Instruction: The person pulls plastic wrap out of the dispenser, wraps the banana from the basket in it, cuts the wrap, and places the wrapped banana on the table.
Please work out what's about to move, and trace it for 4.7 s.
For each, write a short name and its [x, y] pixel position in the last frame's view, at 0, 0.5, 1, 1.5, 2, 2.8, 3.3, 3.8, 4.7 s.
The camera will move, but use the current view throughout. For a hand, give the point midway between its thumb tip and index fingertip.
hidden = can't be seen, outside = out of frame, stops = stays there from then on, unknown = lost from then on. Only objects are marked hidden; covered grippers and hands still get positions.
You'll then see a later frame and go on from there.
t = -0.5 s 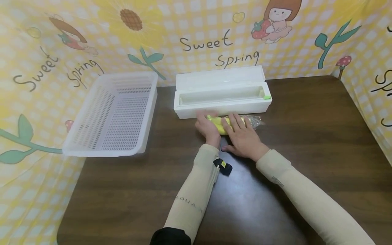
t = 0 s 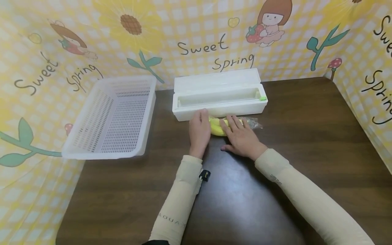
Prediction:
yellow bananas in plastic wrap: [225, 127] [222, 128] [222, 128] [226, 128] [226, 128] [225, 128] [217, 128] [213, 128] [213, 129]
left hand: [201, 111] [203, 124] [201, 125] [202, 125] [202, 125] [204, 127] [195, 125] [191, 125] [190, 126]
right hand: [214, 133] [219, 124] [228, 113] [233, 113] [235, 113] [235, 113] [226, 120] [223, 121] [223, 122]

